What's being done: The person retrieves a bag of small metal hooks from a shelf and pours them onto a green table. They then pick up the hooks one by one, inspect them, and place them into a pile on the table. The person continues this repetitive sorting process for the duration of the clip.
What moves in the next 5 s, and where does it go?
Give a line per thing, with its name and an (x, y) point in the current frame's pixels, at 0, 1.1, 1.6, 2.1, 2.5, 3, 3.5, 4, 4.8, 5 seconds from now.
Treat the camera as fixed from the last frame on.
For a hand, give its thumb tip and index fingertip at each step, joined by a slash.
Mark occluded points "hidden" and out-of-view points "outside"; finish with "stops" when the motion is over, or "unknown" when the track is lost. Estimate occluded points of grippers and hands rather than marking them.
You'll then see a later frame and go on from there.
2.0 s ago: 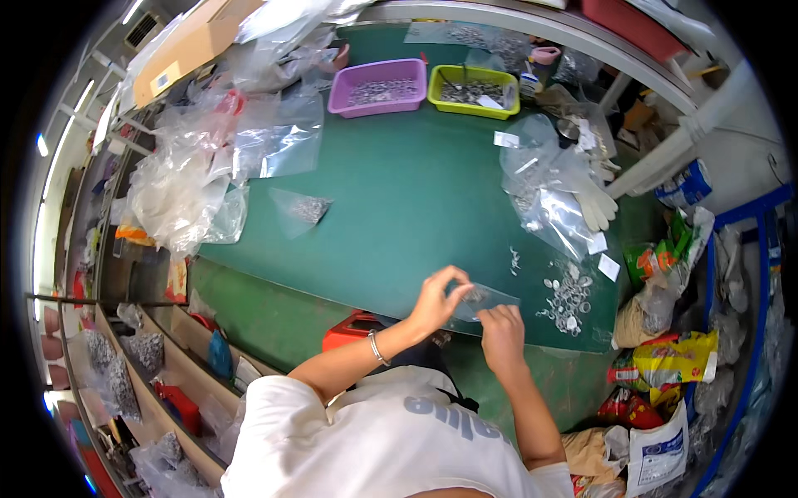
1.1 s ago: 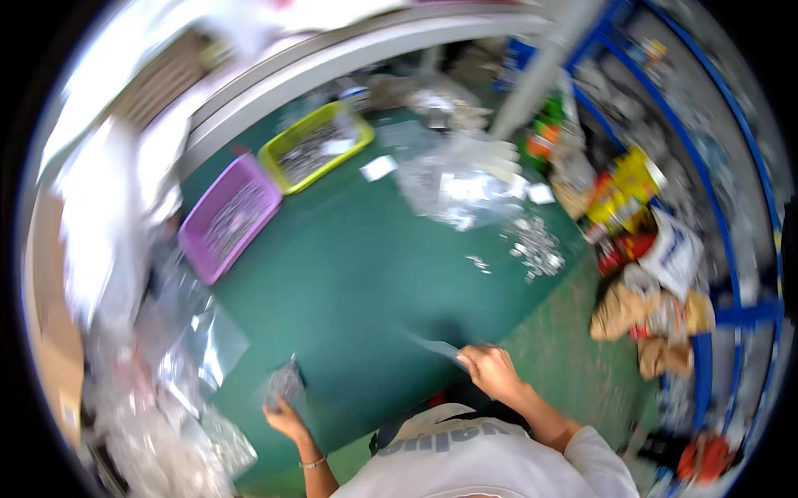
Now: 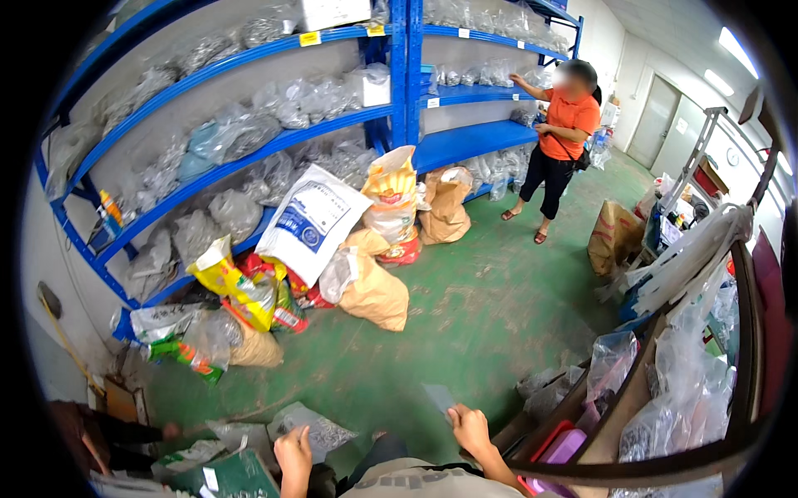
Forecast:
flat clear bag with a few metal hooks: (440, 400) (535, 215) (537, 189) (548, 197) (550, 194) (534, 124) (530, 116) (542, 171) hidden hidden
small clear bag of metal parts: (312, 431) (459, 177) (478, 139) (492, 114) (494, 99) (489, 88) (483, 84) (475, 84) (468, 82) (467, 84)
left hand: (304, 431)/(303, 432) (454, 170)/(460, 170) (476, 135)/(481, 135) (489, 107)/(490, 107) (491, 91)/(491, 93) (485, 80)/(486, 81) (479, 75)/(480, 76) (471, 74)/(472, 74) (465, 71)/(465, 72) (465, 72)/(464, 73)
right hand: (449, 410)/(453, 414) (542, 214)/(541, 220) (542, 186)/(543, 190) (553, 195)/(554, 199) (553, 193)/(554, 196) (498, 74)/(498, 72) (494, 69)/(491, 67) (537, 158)/(537, 159) (549, 186)/(549, 188) (547, 191)/(547, 193)

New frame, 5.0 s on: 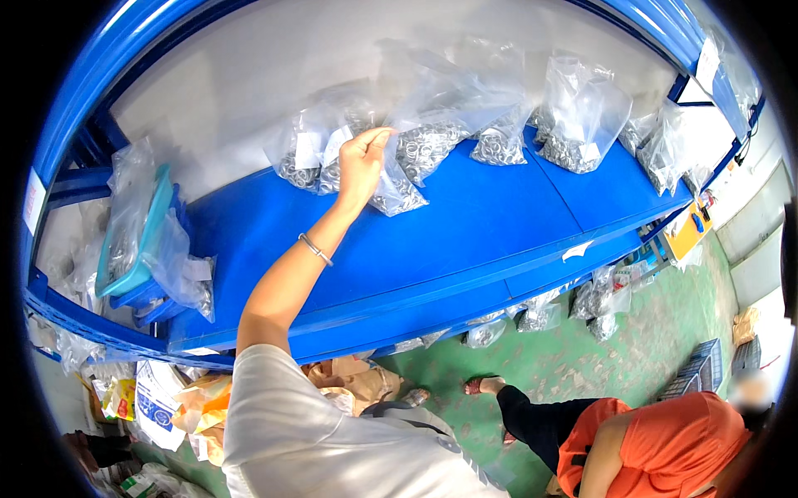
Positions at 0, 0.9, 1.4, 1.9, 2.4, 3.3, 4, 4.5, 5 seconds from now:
flat clear bag with a few metal hooks: hidden (505, 449) (543, 398) (552, 363) (553, 350) (517, 323) (513, 431) (489, 481) outside
small clear bag of metal parts: (394, 184) (467, 189) (513, 169) (519, 174) stops
left hand: (389, 133)/(394, 131) (474, 129)/(480, 125) (518, 117)/(513, 113) (508, 184)/(482, 163) (419, 161)/(381, 137) (535, 325)/(520, 312) (519, 435)/(502, 432) (484, 496)/(485, 490) outside
right hand: (511, 462)/(511, 461) (503, 458)/(499, 461) (542, 394)/(541, 399) (554, 365)/(552, 369) (554, 361)/(551, 364) (523, 318)/(524, 315) (526, 422)/(525, 420) (464, 443)/(453, 439) (406, 191)/(415, 168)

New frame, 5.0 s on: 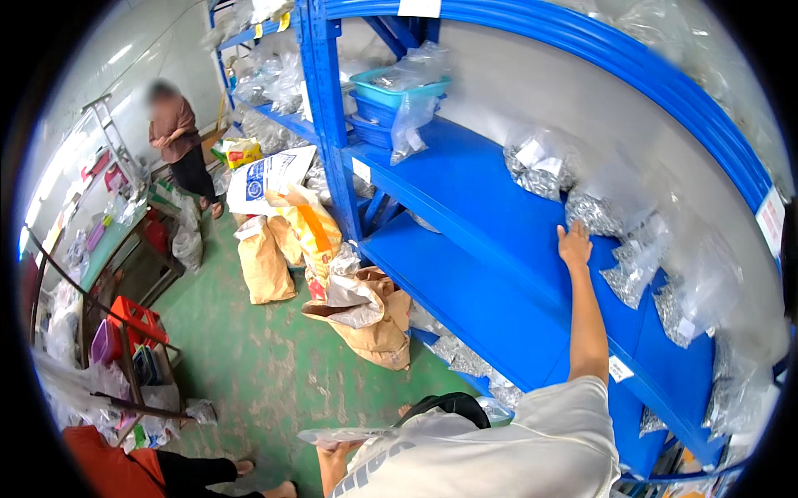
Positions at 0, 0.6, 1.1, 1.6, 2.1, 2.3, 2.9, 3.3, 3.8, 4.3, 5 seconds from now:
flat clear bag with a few metal hooks: (347, 436) (275, 363) (155, 383) (153, 454) outside hidden hidden hidden hidden hidden hidden
left hand: (349, 437)/(355, 436) (292, 399)/(299, 391) (160, 420)/(166, 409) (136, 455)/(137, 451) unknown
right hand: (559, 229)/(576, 224) (357, 332)/(328, 296) (167, 376)/(170, 385) (136, 428)/(140, 433) (171, 497)/outside outside unknown

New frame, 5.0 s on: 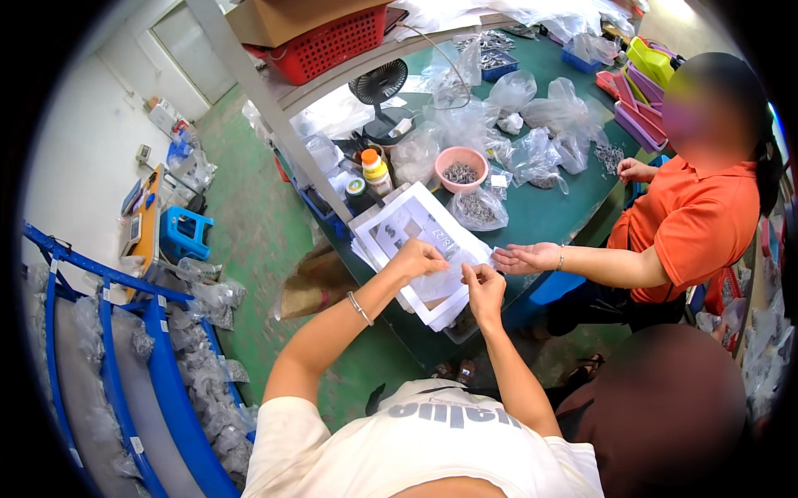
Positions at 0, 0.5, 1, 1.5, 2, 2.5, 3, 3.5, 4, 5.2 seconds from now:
flat clear bag with a few metal hooks: (449, 269) (464, 280) (455, 269) (462, 258) (578, 198) stops
small metal hook: hidden hidden hidden (449, 264) (491, 330) (518, 326) (551, 304) (574, 271) (570, 242) (533, 225)
left hand: (444, 264)/(440, 263) (457, 282)/(460, 279) (456, 281)/(456, 277) (445, 259)/(444, 253) (479, 330)/(491, 324) (509, 322)/(515, 321) (543, 304)/(550, 300) (566, 275)/(570, 264) (565, 243)/(567, 236) (533, 221)/(536, 219)
right hand: (465, 266)/(468, 277) (450, 285)/(445, 276) (447, 270)/(446, 266) (454, 269)/(457, 272) (481, 336)/(488, 344) (526, 333)/(514, 337) (555, 313)/(557, 303) (575, 277)/(586, 271) (566, 252)/(574, 245) (539, 224)/(535, 225)

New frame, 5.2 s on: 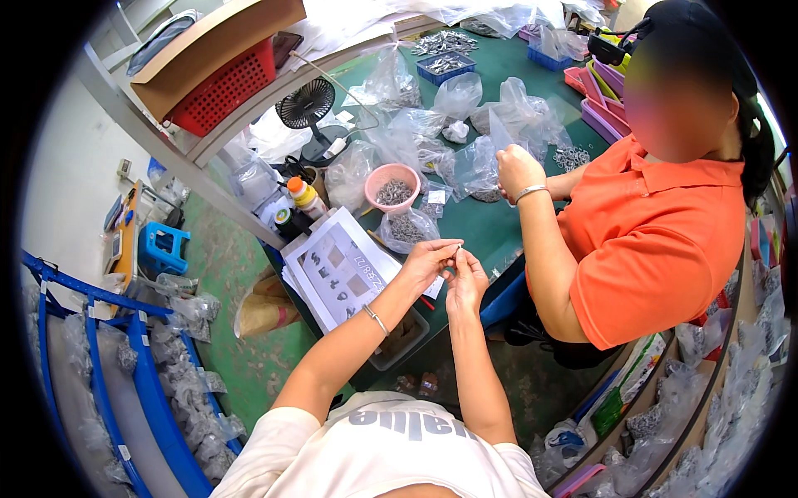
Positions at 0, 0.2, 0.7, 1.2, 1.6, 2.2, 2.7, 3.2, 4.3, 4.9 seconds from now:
left hand: (455, 247)/(461, 244) (455, 247)/(460, 244) (441, 290)/(443, 287) (389, 362)/(392, 354) (398, 373)/(405, 370) outside/(464, 491) outside outside outside outside
right hand: (462, 250)/(459, 251) (460, 250)/(457, 251) (465, 261)/(465, 259) (494, 215)/(494, 211) (436, 324)/(435, 324) (475, 483)/(471, 464) outside outside outside outside

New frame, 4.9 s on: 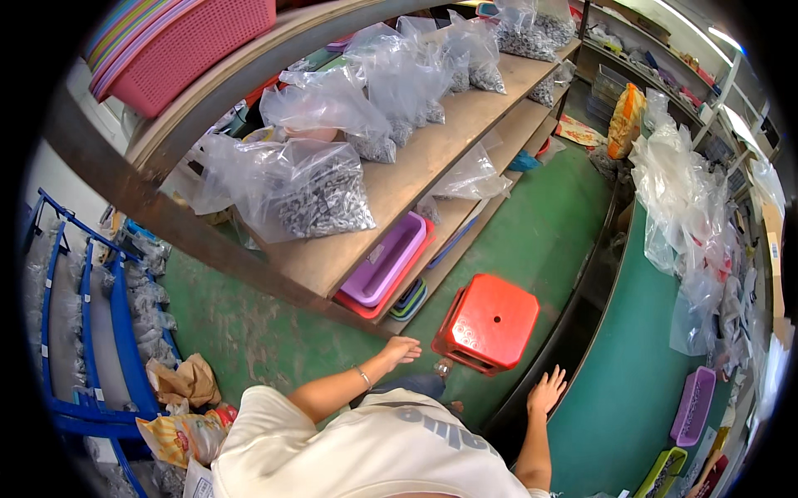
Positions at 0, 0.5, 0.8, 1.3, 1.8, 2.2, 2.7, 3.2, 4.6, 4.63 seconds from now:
small clear bag of dark metal pieces: (424, 102) (424, 102) (424, 102) (424, 102) (419, 117) (425, 112) (438, 114) (442, 111) (447, 79) (447, 79)
left hand: (415, 342)/(419, 343) (396, 325)/(401, 325) (416, 305)/(421, 305) (434, 97)/(431, 86) (418, 129)/(419, 131) (429, 132)/(434, 128) (433, 127)/(435, 123) (435, 124)/(434, 120) (528, 129)/(552, 131) (532, 131)/(555, 135)
right hand: (540, 383)/(547, 374) (544, 395)/(546, 389) (546, 390)/(548, 387) (560, 326)/(561, 327) (529, 214)/(527, 211) (437, 99)/(438, 87) (439, 90)/(441, 94) (426, 91)/(424, 91) (571, 89)/(564, 99) (577, 95)/(568, 103)

